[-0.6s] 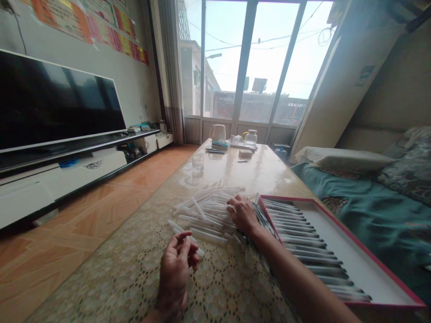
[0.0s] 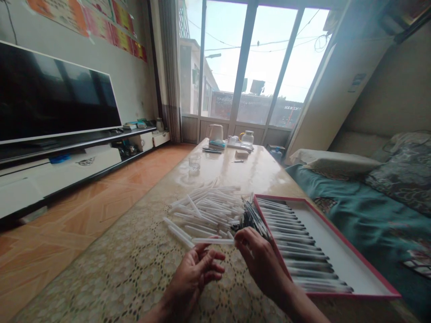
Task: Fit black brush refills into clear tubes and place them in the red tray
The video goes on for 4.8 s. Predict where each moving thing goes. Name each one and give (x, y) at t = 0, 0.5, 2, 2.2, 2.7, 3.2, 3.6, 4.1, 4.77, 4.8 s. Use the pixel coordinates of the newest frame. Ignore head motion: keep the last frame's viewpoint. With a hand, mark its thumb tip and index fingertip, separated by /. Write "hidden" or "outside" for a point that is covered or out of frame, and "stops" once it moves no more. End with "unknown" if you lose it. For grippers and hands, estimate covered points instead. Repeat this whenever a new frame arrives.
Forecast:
clear pen tube: (213, 241) (204, 244) (206, 245) (204, 247) (203, 250) (206, 250) (207, 250) stops
small black end plug: hidden hidden hidden hidden (241, 248) (233, 254) (232, 254) (233, 256) stops
left hand: (218, 251)/(218, 240) (206, 243)/(208, 243) (200, 246)/(203, 246) (202, 246)/(203, 248) (205, 247)/(205, 249) (209, 248)/(208, 250) (210, 248)/(209, 250) stops
right hand: (240, 242)/(237, 247) (252, 247)/(242, 244) (248, 247)/(239, 242) (248, 246)/(241, 245) (242, 251)/(241, 250) (232, 257)/(233, 258) (231, 257)/(234, 258) (238, 252)/(233, 266) (237, 255)/(237, 272) (237, 255)/(237, 274)

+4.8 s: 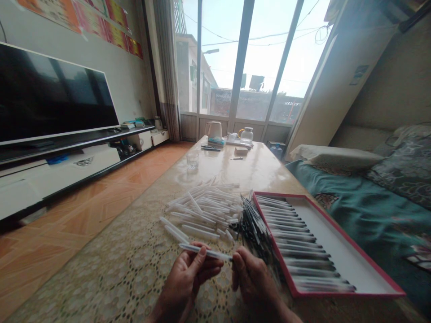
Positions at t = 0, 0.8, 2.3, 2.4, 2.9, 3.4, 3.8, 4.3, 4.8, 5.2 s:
clear pen tube: (205, 252) (206, 252) (230, 236) (240, 230) (247, 227) (242, 232) (226, 255) (221, 258) (221, 262) (222, 268)
small clear pen cap: hidden hidden hidden hidden hidden (217, 213) (200, 249) (203, 252) hidden hidden
left hand: (209, 248)/(208, 250) (209, 249)/(207, 251) (209, 249)/(202, 237) (219, 266)/(219, 253) (223, 218)/(229, 218) (216, 218)/(223, 214) (201, 243)/(197, 248) (207, 247)/(205, 249) (212, 254)/(211, 269) (213, 259)/(210, 276)
right hand: (234, 255)/(235, 275) (234, 256)/(235, 276) (242, 251)/(238, 256) (248, 245)/(245, 252) (252, 241)/(248, 242) (250, 247)/(249, 251) (236, 264)/(237, 275) (235, 266)/(237, 275) (232, 266)/(233, 271) (231, 270)/(237, 284)

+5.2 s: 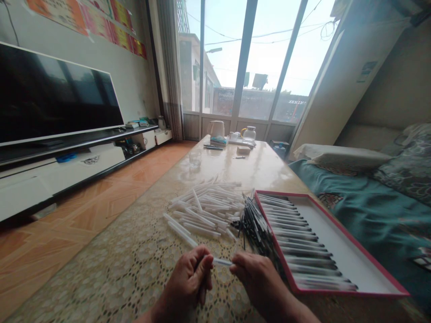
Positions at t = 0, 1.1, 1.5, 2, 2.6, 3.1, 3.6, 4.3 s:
clear pen tube: (223, 263) (276, 201) hidden hidden hidden hidden hidden hidden
clear pen tube: hidden hidden hidden hidden (234, 205) (205, 248) (201, 245) (200, 245)
left hand: (214, 254)/(211, 270) (214, 247)/(215, 246) (198, 235)/(199, 236) (196, 235)/(196, 236) (206, 240)/(207, 243) (211, 248)/(216, 244) (203, 245)/(205, 243) (199, 245)/(201, 243)
right hand: (232, 265)/(237, 279) (283, 206)/(280, 205) (277, 202)/(274, 202) (239, 198)/(236, 194) (247, 207)/(244, 209) (249, 246)/(239, 242) (251, 247)/(244, 249) (261, 252)/(258, 249)

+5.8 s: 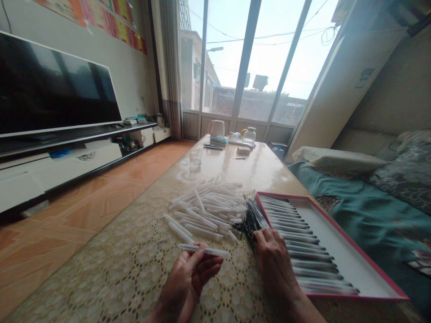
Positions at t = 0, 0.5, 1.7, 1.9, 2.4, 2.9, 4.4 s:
small black end plug: hidden (242, 250) (235, 258) (236, 259) (235, 258) (234, 261) (237, 262)
left hand: (207, 250)/(204, 249) (210, 249)/(206, 249) (213, 250)/(210, 249) (214, 251)/(211, 250) (212, 249)/(209, 249) (212, 252)/(209, 252) (215, 252)/(212, 252)
right hand: (264, 244)/(253, 244) (243, 254)/(242, 256) (235, 260)/(235, 263) (236, 259)/(237, 268) (239, 261)/(238, 270) (237, 264)/(236, 275) (240, 262)/(240, 281)

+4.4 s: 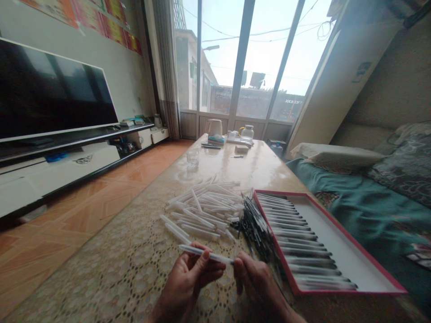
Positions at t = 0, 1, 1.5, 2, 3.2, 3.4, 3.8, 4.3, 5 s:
clear pen tube: (205, 254) (206, 254) (210, 258) (214, 263) (252, 229) (247, 234) (228, 256) (225, 258) (225, 270)
small clear pen cap: hidden hidden hidden hidden hidden (222, 237) (205, 251) (207, 255) hidden
left hand: (211, 253)/(208, 252) (213, 253)/(209, 254) (216, 259)/(214, 258) (225, 268)/(225, 265) (231, 235)/(235, 238) (224, 241)/(226, 242) (206, 245)/(203, 251) (210, 249)/(206, 255) (217, 264)/(213, 269)
right hand: (236, 262)/(236, 281) (236, 263)/(235, 279) (238, 255)/(233, 279) (237, 266)/(230, 270) (262, 246)/(257, 245) (259, 250)/(253, 254) (245, 265)/(238, 262) (242, 267)/(237, 264) (238, 279)/(237, 285)

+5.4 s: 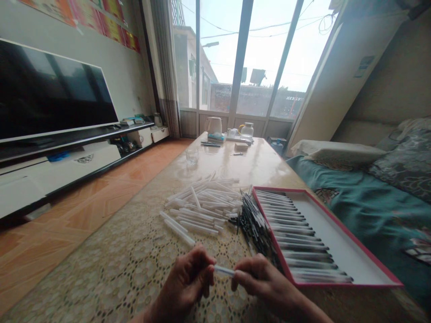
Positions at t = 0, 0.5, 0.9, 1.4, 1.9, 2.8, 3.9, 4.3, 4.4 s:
clear pen tube: (225, 271) (285, 205) (276, 196) hidden hidden hidden hidden hidden hidden
clear pen tube: hidden hidden hidden hidden (230, 193) (221, 257) (191, 240) stops
left hand: (215, 269)/(212, 269) (207, 242)/(207, 235) (204, 240)/(202, 234) (193, 234)/(191, 230) (187, 230)/(186, 229) (218, 263)/(220, 266) (191, 242)/(191, 240) stops
right hand: (233, 275)/(232, 297) (286, 212)/(276, 211) (285, 202)/(282, 206) (268, 194)/(264, 195) (235, 194)/(236, 188) (240, 242)/(235, 239) (259, 246)/(255, 245) (261, 245)/(257, 243) (257, 246)/(252, 244)

